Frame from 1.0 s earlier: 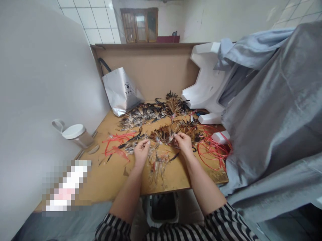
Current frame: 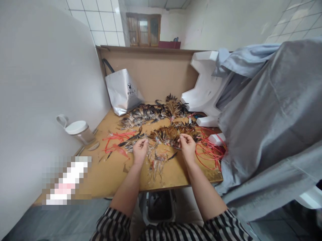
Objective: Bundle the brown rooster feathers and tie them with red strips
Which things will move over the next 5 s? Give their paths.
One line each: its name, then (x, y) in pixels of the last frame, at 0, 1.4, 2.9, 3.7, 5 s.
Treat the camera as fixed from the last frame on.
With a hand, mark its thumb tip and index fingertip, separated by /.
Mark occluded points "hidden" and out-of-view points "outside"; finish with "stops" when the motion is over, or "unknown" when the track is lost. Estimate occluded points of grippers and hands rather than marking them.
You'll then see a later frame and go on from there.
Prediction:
small bunch of pale brown feathers: (146, 139) (133, 134) (142, 137) (145, 136) (146, 136)
left hand: (147, 141)/(148, 139) (135, 134)/(137, 135) (143, 139)/(142, 138) stops
right hand: (182, 136)/(181, 136) (147, 138)/(146, 139) (149, 144)/(151, 146) (147, 134)/(148, 136) (145, 137)/(146, 138)

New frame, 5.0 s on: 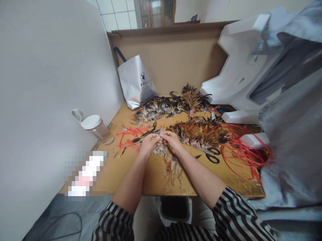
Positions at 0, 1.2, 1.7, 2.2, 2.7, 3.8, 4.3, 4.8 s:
small bunch of pale brown feathers: (162, 133) (161, 134) (157, 132) (148, 130) (146, 128) (159, 134) stops
left hand: (160, 137)/(159, 137) (162, 140)/(162, 140) (156, 135)/(156, 135) (150, 133)/(149, 131) (148, 132)/(147, 131) (159, 139)/(160, 138) (161, 141)/(161, 141) (162, 141)/(162, 143)
right hand: (161, 135)/(162, 136) (160, 136)/(162, 137) (169, 128)/(170, 129) (166, 134)/(164, 132) (154, 136)/(154, 136) (162, 135)/(163, 137) stops

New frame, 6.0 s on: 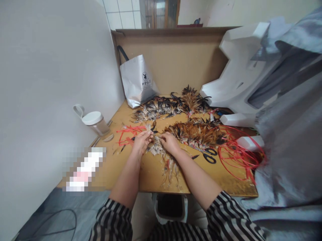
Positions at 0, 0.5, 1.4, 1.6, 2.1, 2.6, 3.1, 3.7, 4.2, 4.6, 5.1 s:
small bunch of pale brown feathers: (149, 129) (151, 129) (157, 131) (156, 131) (158, 133) (151, 127) (151, 127) (156, 131) stops
left hand: (151, 133)/(151, 132) (153, 133)/(152, 133) (158, 137)/(159, 137) (158, 137)/(159, 137) (159, 139)/(159, 139) (153, 134)/(152, 133) (153, 134)/(153, 133) (157, 137)/(158, 137) (159, 138)/(159, 138) (158, 138)/(159, 138) (161, 140)/(160, 141)
right hand: (161, 139)/(159, 138) (161, 138)/(161, 140) (160, 135)/(159, 136) (159, 135)/(159, 135) (160, 134)/(160, 136) (160, 137)/(160, 137) (159, 139)/(160, 140) (162, 133)/(165, 136) stops

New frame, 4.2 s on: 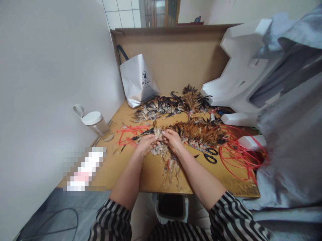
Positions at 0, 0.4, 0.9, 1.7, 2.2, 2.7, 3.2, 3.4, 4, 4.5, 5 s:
right hand: (163, 132)/(165, 135) (162, 133)/(165, 135) (162, 134)/(163, 136) (160, 135)/(160, 137) (159, 136)/(158, 135) (157, 140)/(156, 135) (159, 139)/(157, 135) (159, 136)/(158, 136) (159, 135)/(162, 137) (160, 134)/(162, 138) (162, 133)/(161, 135)

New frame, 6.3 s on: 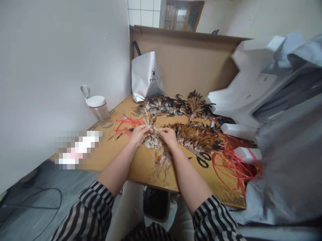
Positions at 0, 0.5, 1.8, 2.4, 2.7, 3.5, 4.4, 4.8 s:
small bunch of pale brown feathers: (150, 123) (152, 124) (152, 125) (153, 127) (153, 126) (154, 128) (149, 122) (149, 122)
left hand: (151, 127)/(151, 127) (152, 129)/(153, 129) (154, 130)/(155, 131) (154, 133)/(155, 133) (155, 131)/(155, 133) (157, 135)/(157, 138) (150, 126)/(150, 127) (151, 127)/(151, 128)
right hand: (159, 132)/(159, 134) (161, 127)/(163, 130) (157, 127)/(156, 128) (156, 130)/(155, 130) (157, 128)/(157, 130) (155, 131)/(158, 134) (157, 135)/(157, 137) (157, 139)/(157, 141)

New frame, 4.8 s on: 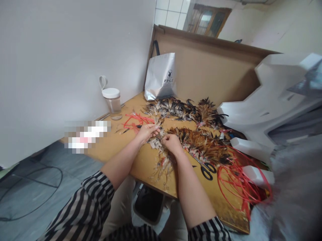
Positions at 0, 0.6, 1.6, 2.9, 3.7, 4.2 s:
left hand: (159, 127)/(160, 128) (159, 127)/(160, 128) (163, 133)/(164, 135) (164, 132)/(163, 135) (162, 130)/(162, 132) (160, 128)/(160, 129)
right hand: (163, 140)/(163, 142) (166, 133)/(167, 132) (165, 131)/(165, 131) (166, 129)/(166, 133) (166, 131)/(165, 130) (163, 144)/(161, 143)

